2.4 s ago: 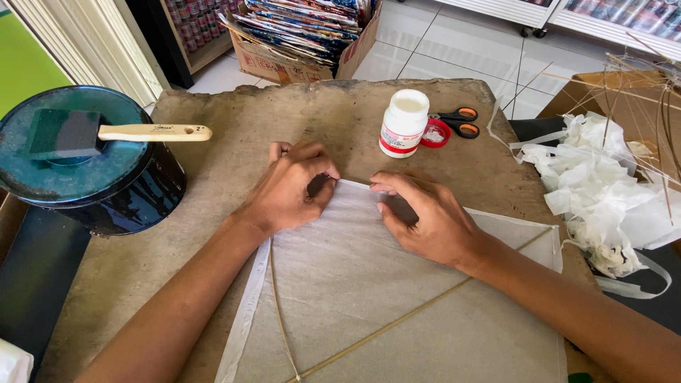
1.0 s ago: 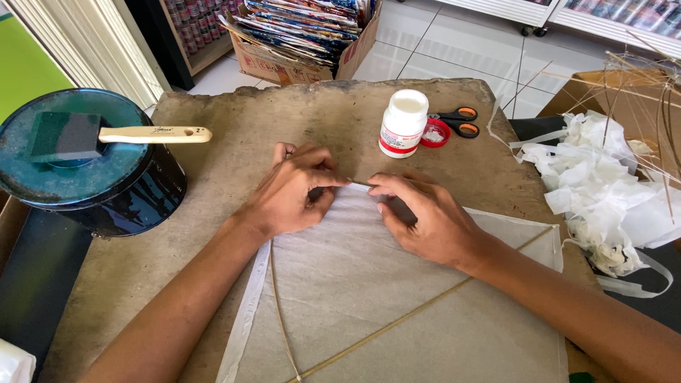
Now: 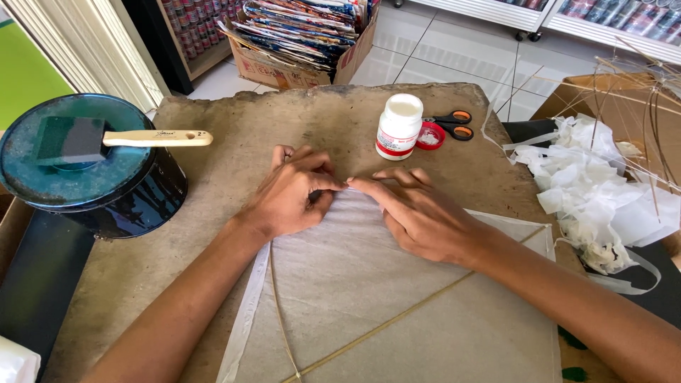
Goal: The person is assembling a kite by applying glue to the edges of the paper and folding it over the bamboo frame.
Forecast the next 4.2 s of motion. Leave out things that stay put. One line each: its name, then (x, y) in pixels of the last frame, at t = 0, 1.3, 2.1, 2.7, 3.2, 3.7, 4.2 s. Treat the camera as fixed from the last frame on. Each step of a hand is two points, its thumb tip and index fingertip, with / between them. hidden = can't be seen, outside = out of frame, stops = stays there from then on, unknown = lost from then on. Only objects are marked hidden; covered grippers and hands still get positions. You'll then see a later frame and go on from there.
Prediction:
left hand: (329, 193)/(340, 196) (318, 187)/(341, 182) (276, 169)/(292, 159) (280, 169)/(290, 165) (281, 168)/(288, 167) (279, 169)/(292, 174) (279, 173)/(293, 178)
right hand: (392, 208)/(351, 184) (419, 204)/(390, 161) (318, 186)/(302, 152) (317, 177)/(300, 155) (317, 176)/(297, 157) (314, 180)/(295, 158) (314, 182)/(296, 162)

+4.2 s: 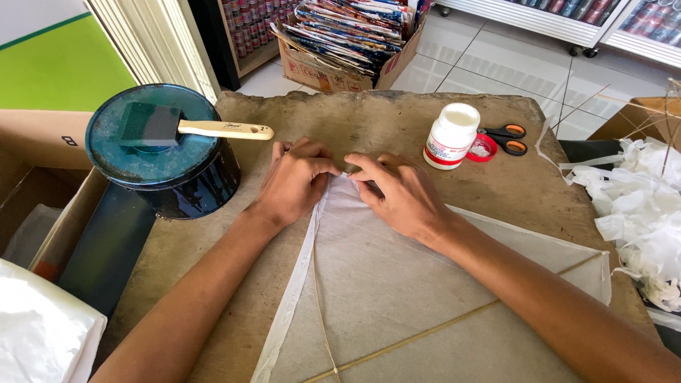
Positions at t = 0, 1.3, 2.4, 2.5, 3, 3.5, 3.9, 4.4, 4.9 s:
left hand: (326, 172)/(339, 178) (313, 175)/(337, 163) (315, 180)/(335, 174) (316, 179)/(335, 173) (312, 174)/(337, 161) (308, 176)/(330, 151) (305, 175)/(327, 153) (312, 177)/(333, 165) (307, 177)/(331, 163)
right hand: (361, 184)/(345, 162) (380, 186)/(341, 153) (435, 203)/(394, 174) (441, 208)/(402, 176) (476, 215)/(435, 173) (474, 215)/(436, 184) (478, 213)/(439, 177) (489, 215)/(447, 181) (536, 245)/(510, 201)

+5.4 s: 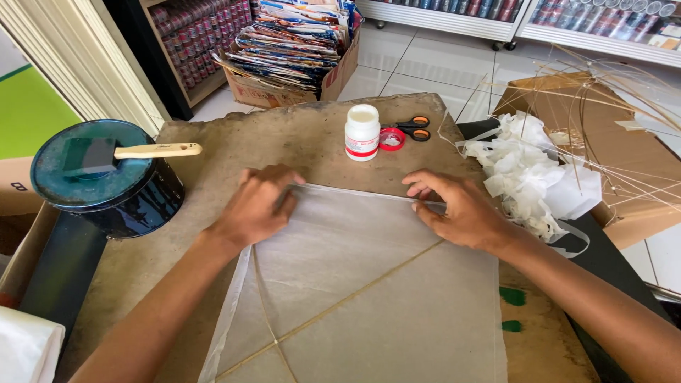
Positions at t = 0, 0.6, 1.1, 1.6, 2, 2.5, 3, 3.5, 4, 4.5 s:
left hand: (290, 194)/(302, 184) (335, 193)/(338, 197) (359, 198)/(362, 199) (380, 200)/(382, 198) (398, 200)/(403, 198) (400, 204)/(405, 206) (397, 208)/(400, 211) (400, 208)/(398, 209) (401, 210)/(401, 213) (403, 202)/(411, 198)
right hand: (417, 206)/(402, 185) (412, 199)/(402, 188) (416, 205)/(411, 198) (417, 198)/(411, 196) (422, 204)/(412, 188) (446, 201)/(415, 177) (460, 199)/(424, 177) (459, 201)/(420, 175) (459, 206)/(417, 178) (440, 206)/(421, 176)

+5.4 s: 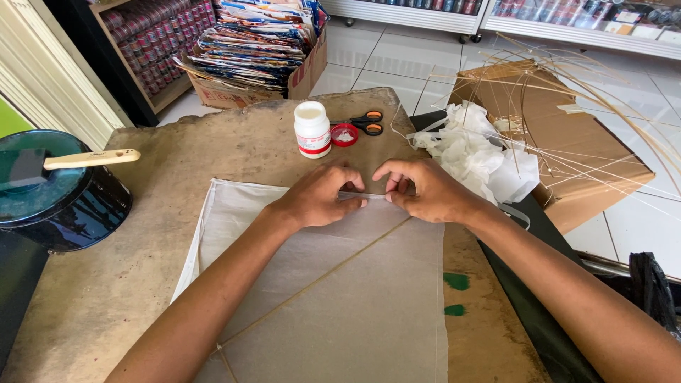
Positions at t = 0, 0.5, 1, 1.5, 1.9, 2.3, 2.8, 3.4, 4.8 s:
white paper kite with bamboo frame: (305, 286) (306, 286) (305, 286) (306, 287) (306, 287) (304, 286) (288, 281) (276, 276) (306, 298)
left hand: (362, 202)/(366, 190) (341, 187)/(350, 186) (345, 194)/(354, 191) (354, 197)/(365, 187) (366, 197)/(375, 188) (366, 195)/(372, 190) (346, 185)/(345, 185) (326, 175)/(326, 174) (309, 179)/(312, 172)
right hand: (390, 200)/(375, 182) (392, 196)/(370, 173) (388, 200)/(369, 175) (389, 195)/(369, 173) (389, 193)/(370, 168) (387, 190)/(368, 164) (403, 174)/(386, 169) (412, 178)/(399, 168) (392, 171)/(400, 144)

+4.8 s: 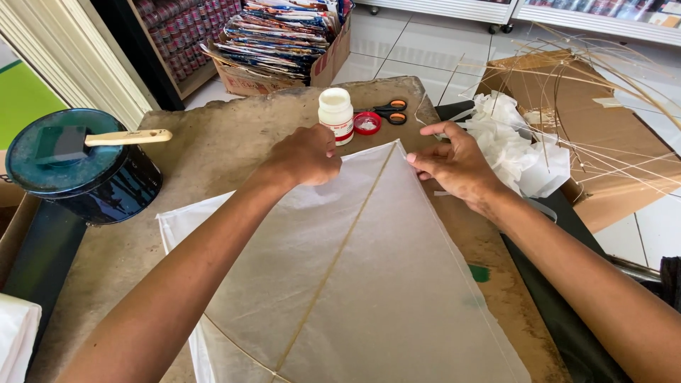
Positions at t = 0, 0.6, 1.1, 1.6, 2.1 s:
white paper kite with bamboo frame: (322, 282) (318, 273) (321, 266) (339, 269) (344, 276)
left hand: (329, 165)/(332, 159) (316, 168)/(313, 163) (318, 164)/(321, 161) (322, 172)/(315, 175) (328, 177)/(313, 174)
right hand: (412, 161)/(422, 134) (406, 182)/(407, 145) (403, 177)/(405, 141) (402, 170)/(404, 146) (405, 167)/(403, 151)

